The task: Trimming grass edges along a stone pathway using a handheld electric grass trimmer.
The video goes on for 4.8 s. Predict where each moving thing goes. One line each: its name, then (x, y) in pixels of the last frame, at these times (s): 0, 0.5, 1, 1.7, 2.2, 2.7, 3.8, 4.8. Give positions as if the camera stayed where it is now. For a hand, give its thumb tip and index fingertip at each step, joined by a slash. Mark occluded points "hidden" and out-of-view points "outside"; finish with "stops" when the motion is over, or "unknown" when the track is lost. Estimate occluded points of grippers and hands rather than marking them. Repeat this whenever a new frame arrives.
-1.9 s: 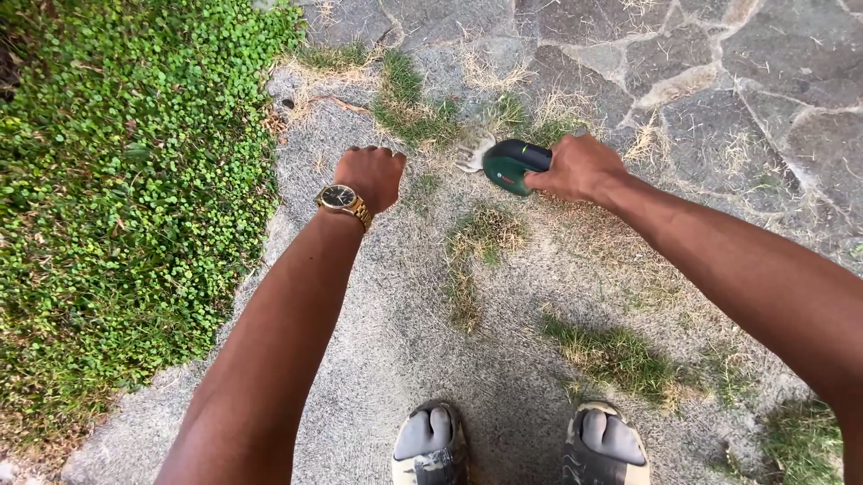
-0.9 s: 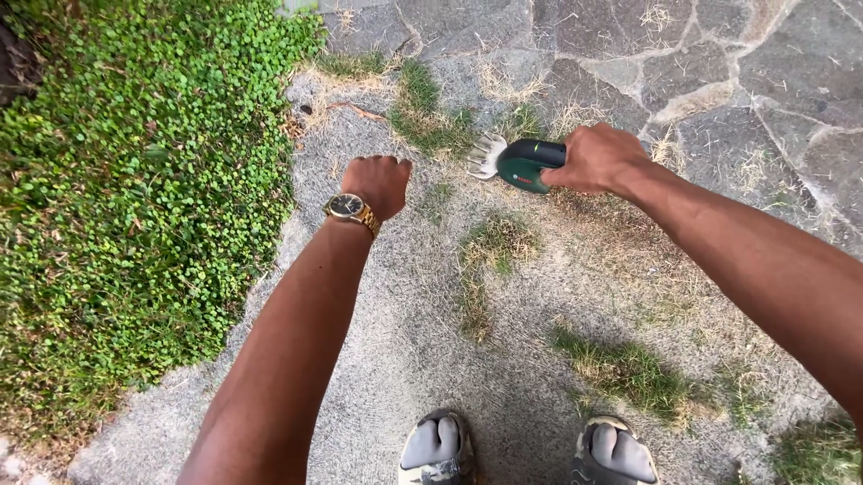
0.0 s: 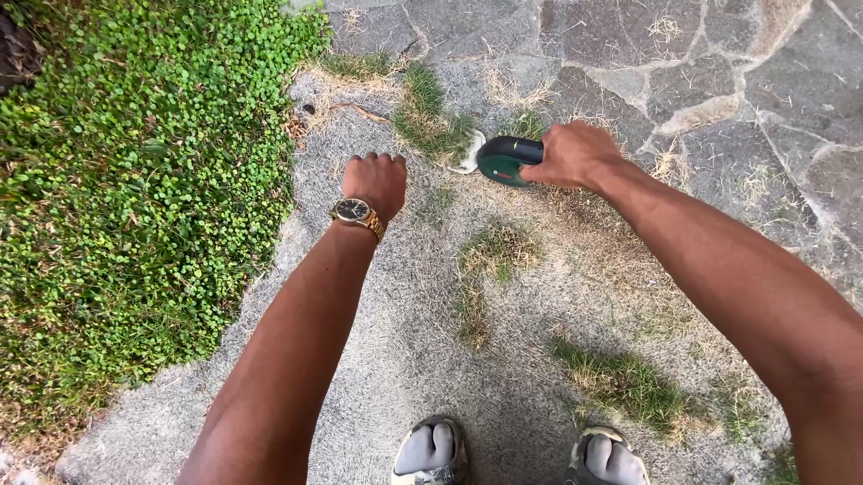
green and black electric grass trimmer: (510, 159) (488, 157) (470, 159) (457, 159) (455, 149) (455, 145) (444, 142) (447, 126)
left hand: (395, 182)/(390, 177) (384, 168)/(374, 160) (381, 172)/(369, 161) (377, 171)/(364, 160) (388, 167)/(371, 156) (398, 155)/(378, 152) (392, 183)/(388, 186) (380, 200)/(368, 201)
right hand: (530, 178)/(551, 165) (507, 177)/(527, 169) (483, 180)/(504, 175) (461, 182)/(482, 181) (449, 167)/(475, 171) (446, 158)/(478, 166) (433, 151)/(458, 168) (439, 134)/(466, 150)

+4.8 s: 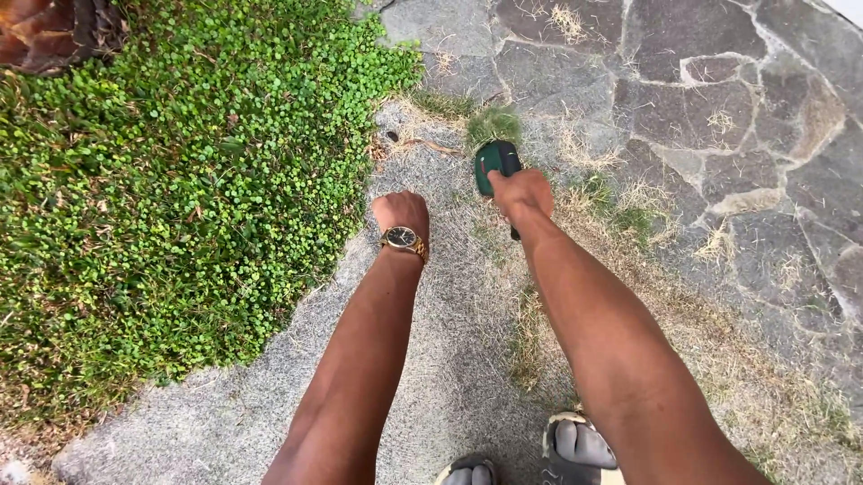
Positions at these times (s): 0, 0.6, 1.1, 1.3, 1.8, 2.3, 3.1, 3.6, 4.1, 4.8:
green and black electric grass trimmer: (498, 166) (514, 157) (508, 144) (478, 154) (578, 134) (587, 154) (784, 264) (654, 274) (613, 273) (588, 247)
clump of green grass clippings: (628, 217) (628, 217) (628, 217) (628, 217) (628, 217) (628, 217) (737, 299) (528, 101) stops
left hand: (419, 226)/(407, 225) (399, 220)/(394, 225) (361, 217)/(350, 221) (315, 185)/(310, 180) (361, 228)/(362, 223) (473, 201)/(472, 187) (632, 350)/(675, 344) (518, 209)/(543, 183) (536, 213)/(539, 212) (524, 164)/(536, 159)
right hand: (489, 172)/(511, 191) (513, 169)/(533, 188) (510, 161)/(528, 169) (500, 178)/(514, 160) (592, 170)/(614, 156) (603, 182)/(620, 173) (784, 293)/(821, 302) (678, 301)/(688, 291) (637, 300)/(642, 280) (610, 273)/(621, 265)

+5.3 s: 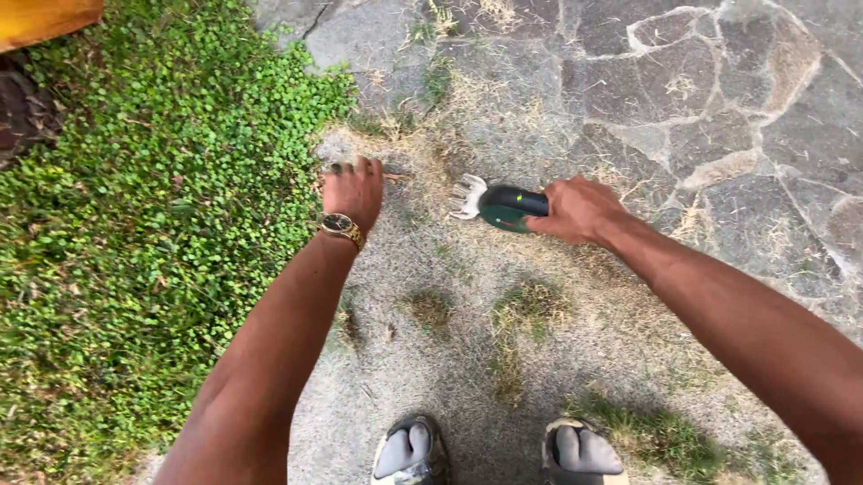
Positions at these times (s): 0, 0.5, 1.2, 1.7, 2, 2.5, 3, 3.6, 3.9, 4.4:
green and black electric grass trimmer: (512, 207) (586, 214) (500, 204) (483, 207) (468, 201) (456, 189) (465, 181) (491, 156) (473, 157) (434, 147)
left hand: (369, 178)/(366, 156) (404, 223)/(411, 216) (363, 209)/(382, 181) (363, 213)/(360, 205) (368, 215)/(364, 208) (368, 215)/(367, 206) (374, 214)/(372, 205) (408, 206)/(397, 205) (372, 194)/(357, 198) (307, 234)/(305, 231)
right hand: (533, 227)/(548, 217) (609, 233)/(624, 222) (519, 223)/(537, 213) (502, 227)/(514, 214) (480, 221)/(500, 219) (460, 208)/(478, 212) (472, 198)/(494, 198) (503, 169)/(527, 168) (488, 173)/(517, 170) (449, 160)/(477, 153)

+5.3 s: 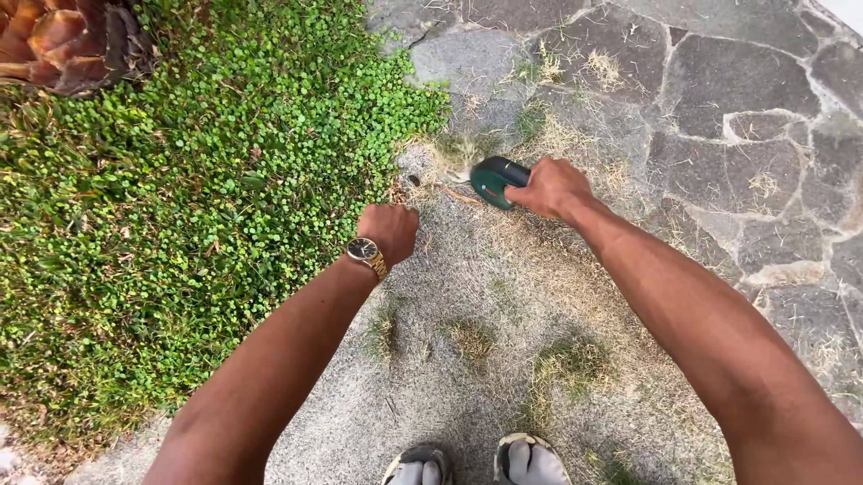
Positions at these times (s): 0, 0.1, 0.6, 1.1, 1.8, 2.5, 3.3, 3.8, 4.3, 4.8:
green and black electric grass trimmer: (499, 181) (499, 179) (500, 173) (479, 167) (567, 126) (639, 189) (479, 167) (548, 181) (584, 211) (598, 184)
left hand: (403, 229)/(397, 228) (405, 229)/(398, 229) (401, 239)/(395, 241) (412, 251)/(402, 257) (489, 406)/(540, 385) (557, 216)/(542, 151) (379, 202)/(341, 155) (438, 282)/(466, 254) (469, 428)/(514, 424) (459, 238)/(464, 202)
right hand: (513, 198)/(530, 198) (514, 197)/(531, 195) (515, 191)/(534, 192) (498, 186)/(514, 178) (580, 153)/(588, 148) (657, 247)/(691, 210) (499, 214)/(533, 178) (559, 205)/(590, 198) (600, 237)/(626, 225) (609, 207)/(634, 204)

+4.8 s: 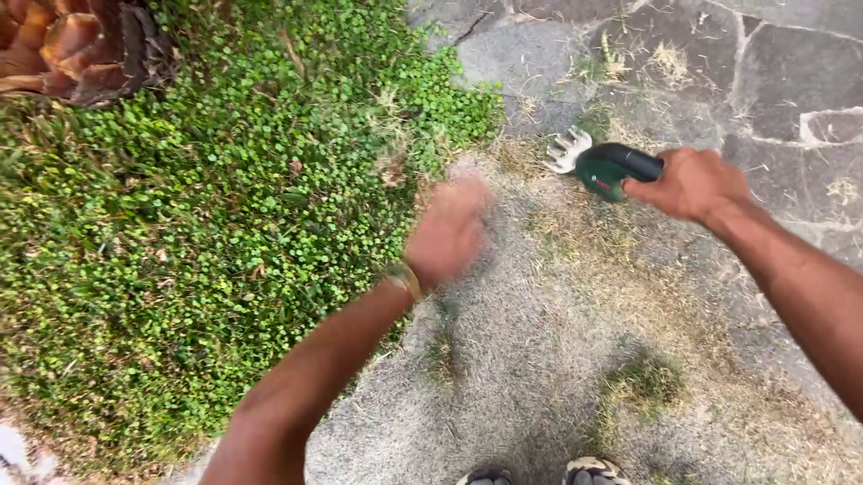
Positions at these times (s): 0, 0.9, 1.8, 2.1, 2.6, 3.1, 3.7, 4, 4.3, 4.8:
green and black electric grass trimmer: (615, 170) (590, 152) (527, 128) (522, 139) (511, 140) (466, 133) (444, 147) (450, 160) (447, 163) (434, 192)
left hand: (474, 226)/(479, 189) (390, 168)/(385, 146) (428, 229)/(452, 204) (357, 161)/(338, 129) (353, 256)/(349, 219) (327, 262)/(318, 255) (288, 316)/(283, 303) (278, 318)/(283, 310) (269, 322)/(279, 315) (268, 327)/(274, 320)
right hand: (626, 193)/(651, 190) (603, 177)/(626, 171) (543, 161)/(571, 140) (542, 168)/(553, 140) (533, 154)/(553, 143) (492, 141)/(499, 121) (472, 148)/(472, 134) (476, 157)/(479, 145) (474, 159)/(481, 148) (462, 187)/(465, 172)

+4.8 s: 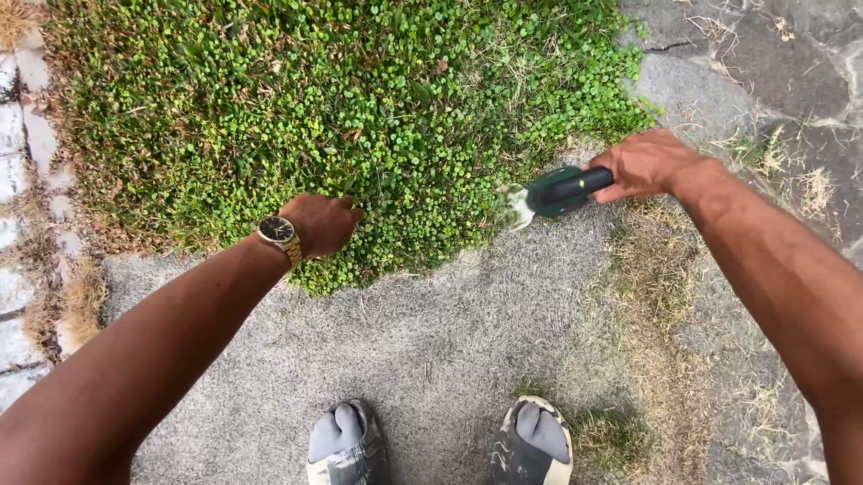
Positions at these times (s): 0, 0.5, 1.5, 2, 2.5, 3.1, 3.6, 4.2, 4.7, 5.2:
green and black electric grass trimmer: (562, 191) (546, 211) (498, 242) (448, 250) (592, 179) (576, 188) (558, 200) (554, 203) (576, 221) (567, 237)
left hand: (347, 223)/(352, 219) (341, 219)/(346, 214) (332, 212)/(329, 215) (338, 192)/(339, 175) (383, 232)/(391, 205) (354, 229)/(355, 219) (360, 220)/(358, 218) (376, 193)/(368, 185) (346, 214)/(345, 210) (362, 210)/(359, 209)
right hand: (595, 202)/(606, 190) (578, 224)/(587, 211) (528, 258)/(535, 245) (481, 267)/(494, 248) (632, 216)/(656, 180) (611, 219)/(623, 185) (597, 232)/(614, 200) (590, 237)/(609, 212) (612, 245)/(611, 223) (598, 265)/(609, 247)

